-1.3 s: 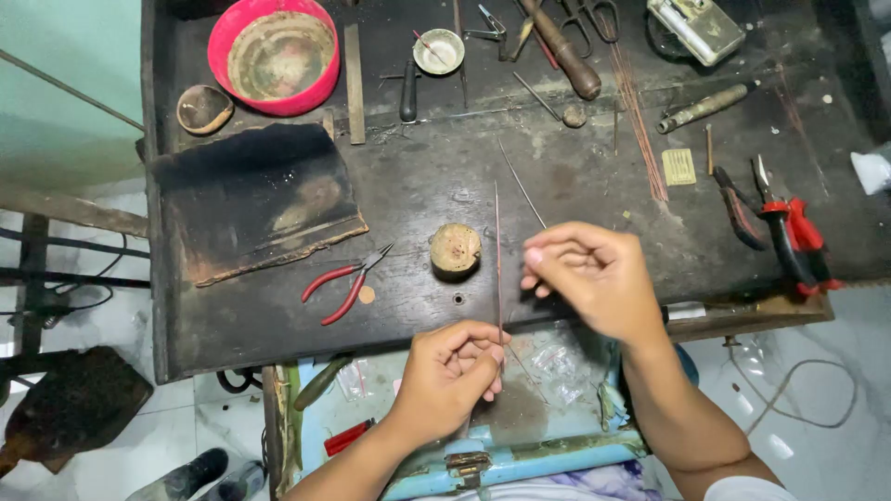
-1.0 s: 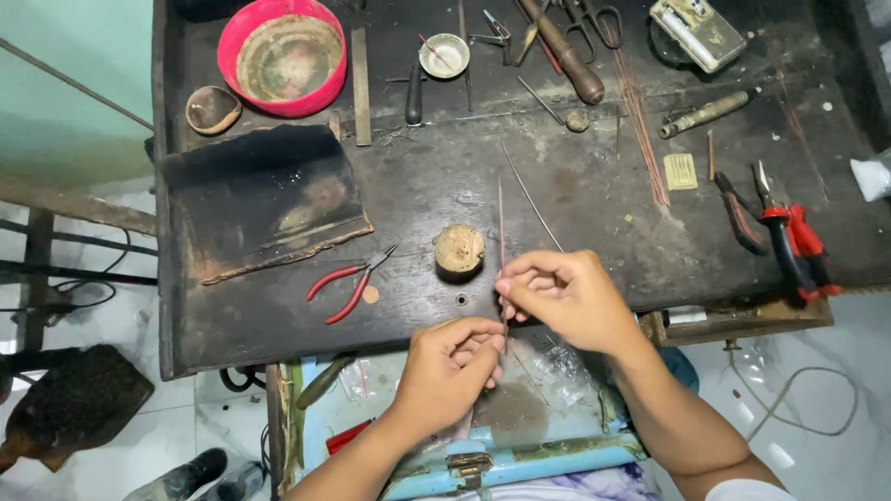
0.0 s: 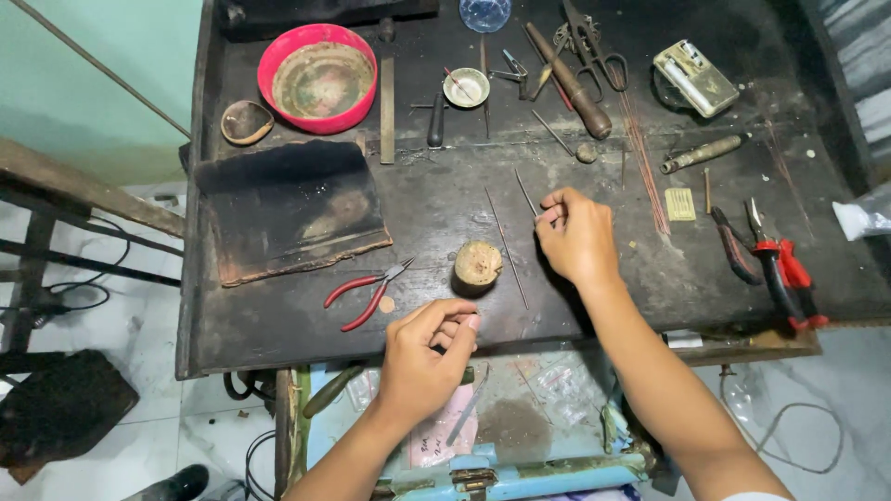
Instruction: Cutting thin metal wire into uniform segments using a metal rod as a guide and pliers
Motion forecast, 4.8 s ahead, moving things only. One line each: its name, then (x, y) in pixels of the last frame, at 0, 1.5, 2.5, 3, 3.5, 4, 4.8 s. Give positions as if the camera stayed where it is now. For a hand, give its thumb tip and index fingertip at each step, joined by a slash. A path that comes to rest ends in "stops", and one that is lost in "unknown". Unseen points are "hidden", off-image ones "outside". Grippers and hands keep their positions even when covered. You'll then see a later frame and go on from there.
pointed steel rod: (542, 224) (522, 326) (527, 328) (531, 292) (509, 319) (505, 324) (502, 325)
left hand: (471, 323)/(476, 314) (509, 362)/(512, 349) (517, 361)/(520, 349) (507, 356)/(510, 346) (501, 363)/(510, 359) (499, 363)/(507, 363) (497, 354)/(498, 355)
right hand: (549, 220)/(543, 210) (534, 290)/(528, 265) (542, 278)/(543, 262) (540, 280)/(536, 267) (510, 317)/(508, 314) (500, 326)/(502, 323) (499, 317)/(513, 323)

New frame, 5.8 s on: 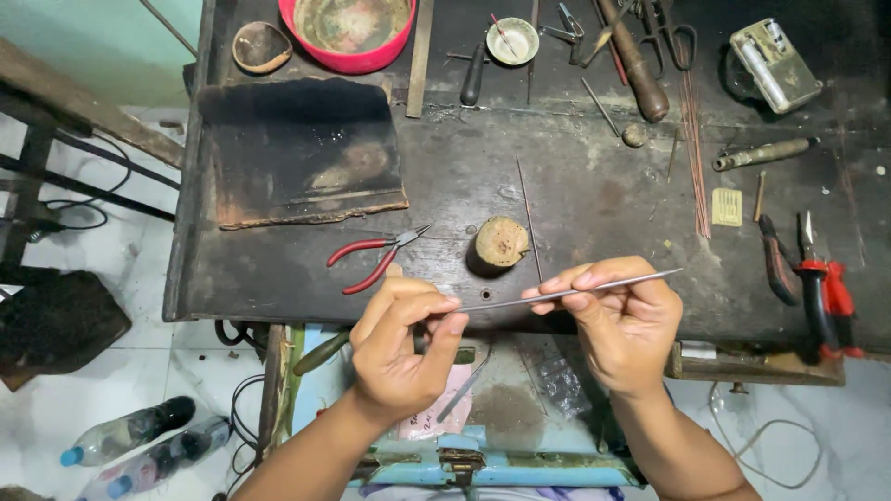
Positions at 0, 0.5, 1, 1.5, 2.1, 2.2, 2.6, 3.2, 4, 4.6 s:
pointed steel rod: (557, 295) (564, 297) (560, 299) (549, 306) (558, 323) (558, 322) (551, 320) (567, 330) (573, 274) (543, 265)
left hand: (457, 314)/(451, 307) (454, 314)/(451, 307) (462, 324)/(456, 317) (469, 331)/(463, 319) (467, 340)/(463, 330) (466, 340)/(462, 330) (466, 340)/(463, 330) (470, 345)/(466, 337) (494, 351)/(515, 359) (520, 371)/(518, 388)
right hand: (571, 296)/(584, 289) (544, 307)/(561, 297) (534, 312)/(543, 303) (519, 321)/(525, 313) (517, 334)/(524, 328) (516, 332)/(524, 327) (507, 333)/(514, 328) (511, 339)/(512, 336) (551, 305)/(547, 300) (542, 299)/(528, 242)

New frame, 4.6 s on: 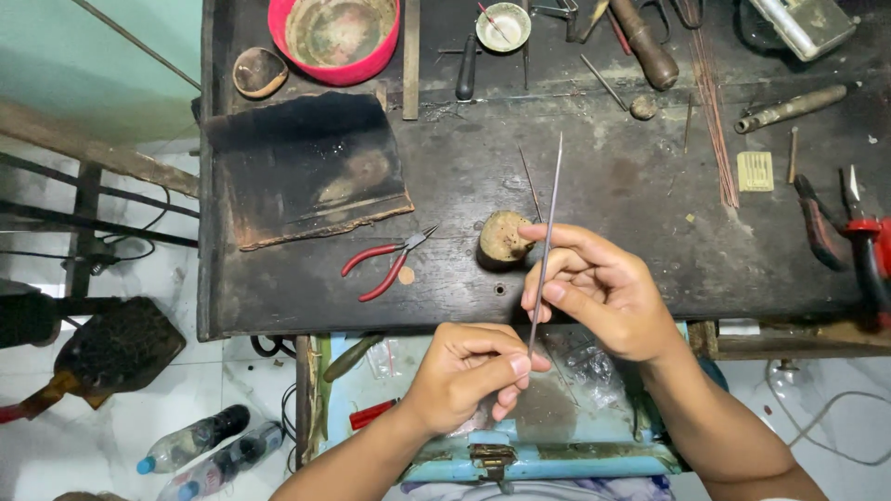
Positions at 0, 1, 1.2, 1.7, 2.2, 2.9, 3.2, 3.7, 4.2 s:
pointed steel rod: (546, 253) (555, 269) (548, 272) (558, 298) (551, 309) (541, 327) (540, 328) (540, 323) (542, 302)
left hand: (532, 363)/(532, 380) (541, 375)/(540, 391) (533, 363)/(555, 367) (543, 361)/(548, 368) (545, 352)/(545, 303) (541, 349)/(543, 297) (540, 350)/(542, 299) (541, 346)/(540, 301) (536, 340)/(540, 318)
right hand: (546, 288)/(528, 232) (560, 277)/(548, 223) (553, 283)/(541, 232) (577, 231)/(571, 211) (578, 220)/(564, 219) (553, 245)/(543, 256) (553, 247)/(543, 255) (558, 238)/(546, 234) (570, 232)/(553, 241)

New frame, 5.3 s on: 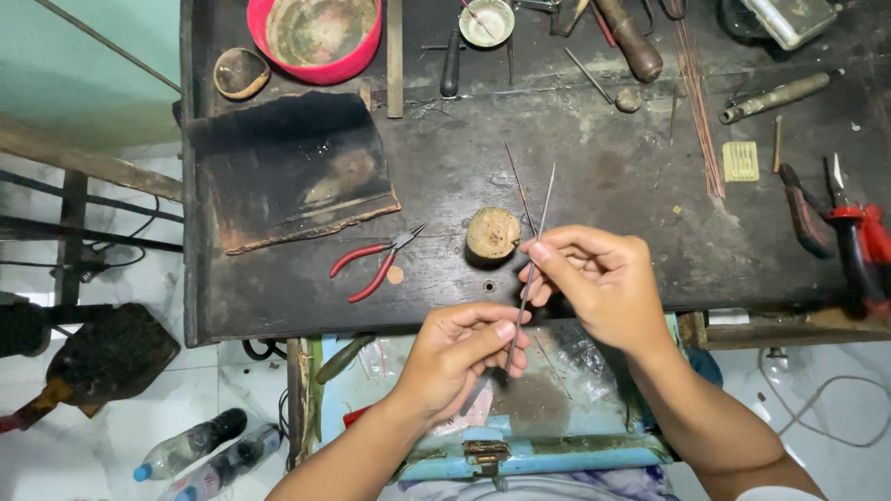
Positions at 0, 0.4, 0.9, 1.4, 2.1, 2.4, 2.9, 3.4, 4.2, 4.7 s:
pointed steel rod: (530, 270) (530, 283) (549, 256) (568, 227) (561, 219) (537, 235) (532, 243) (533, 245) (585, 270) (578, 303)
left hand: (512, 331)/(526, 318) (517, 334)/(530, 338) (507, 324)/(526, 327) (480, 308)/(484, 307) (501, 324)/(498, 315) (501, 323)/(513, 317) (512, 334)/(516, 337) (512, 330)/(518, 334) (461, 339)/(458, 322) (458, 344)/(455, 332)
right hand: (534, 254)/(524, 253) (532, 257)/(524, 262) (562, 229)/(554, 228) (559, 240)/(563, 223) (549, 245)/(548, 223) (530, 260)/(522, 234) (528, 272)/(519, 240) (528, 269)/(519, 237) (528, 305)/(526, 299) (506, 326)/(509, 322)

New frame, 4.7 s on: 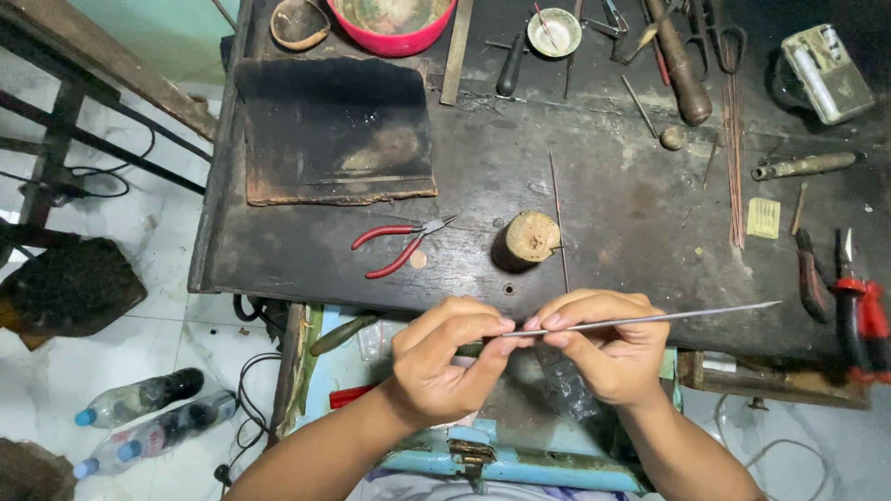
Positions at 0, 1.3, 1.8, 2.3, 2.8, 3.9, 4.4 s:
pointed steel rod: (633, 321) (620, 306) (608, 263) (585, 271) (587, 270) (587, 297) (585, 295)
left hand: (506, 340)/(504, 328) (513, 349)/(508, 344) (538, 372)/(543, 352) (534, 360)/(540, 373) (540, 365)/(540, 378) (553, 385)/(549, 402) (550, 383)/(546, 398)
right hand: (548, 332)/(550, 328) (550, 336)/(547, 327) (598, 284)/(614, 213) (579, 300)/(587, 223) (582, 304)/(587, 228) (603, 281)/(606, 215) (599, 276)/(604, 212)

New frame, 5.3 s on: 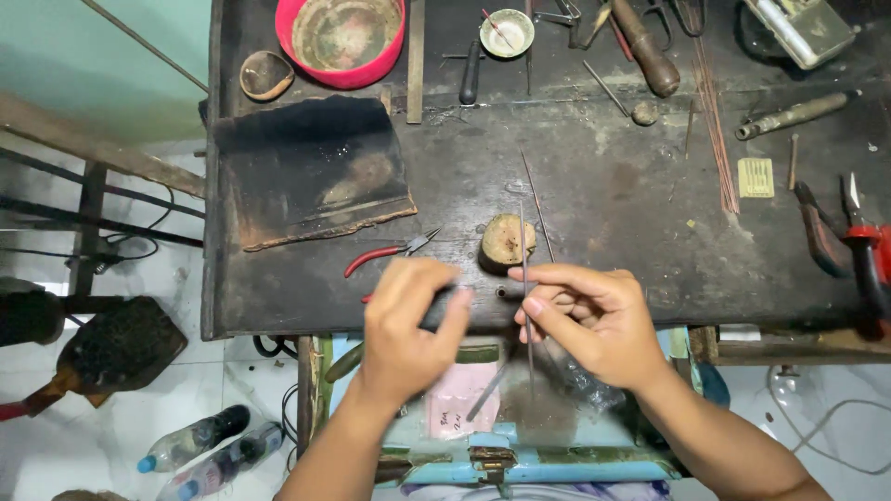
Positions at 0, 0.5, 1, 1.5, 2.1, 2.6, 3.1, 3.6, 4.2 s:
pointed steel rod: (526, 299) (504, 300) (503, 312) (506, 319) stops
small red-handled pliers: (393, 259) (380, 260) (432, 270) (470, 275) (468, 274) (468, 273) (463, 271) stops
left hand: (463, 289)/(462, 274) (402, 271)/(390, 250) (465, 287)/(438, 240) (469, 289)/(479, 257) (464, 300)/(474, 257) (461, 295)/(475, 257) (460, 286)/(467, 257) (459, 283)/(462, 256) (457, 290)/(464, 256)
right hand: (531, 304)/(521, 278) (508, 320)/(498, 296) stops

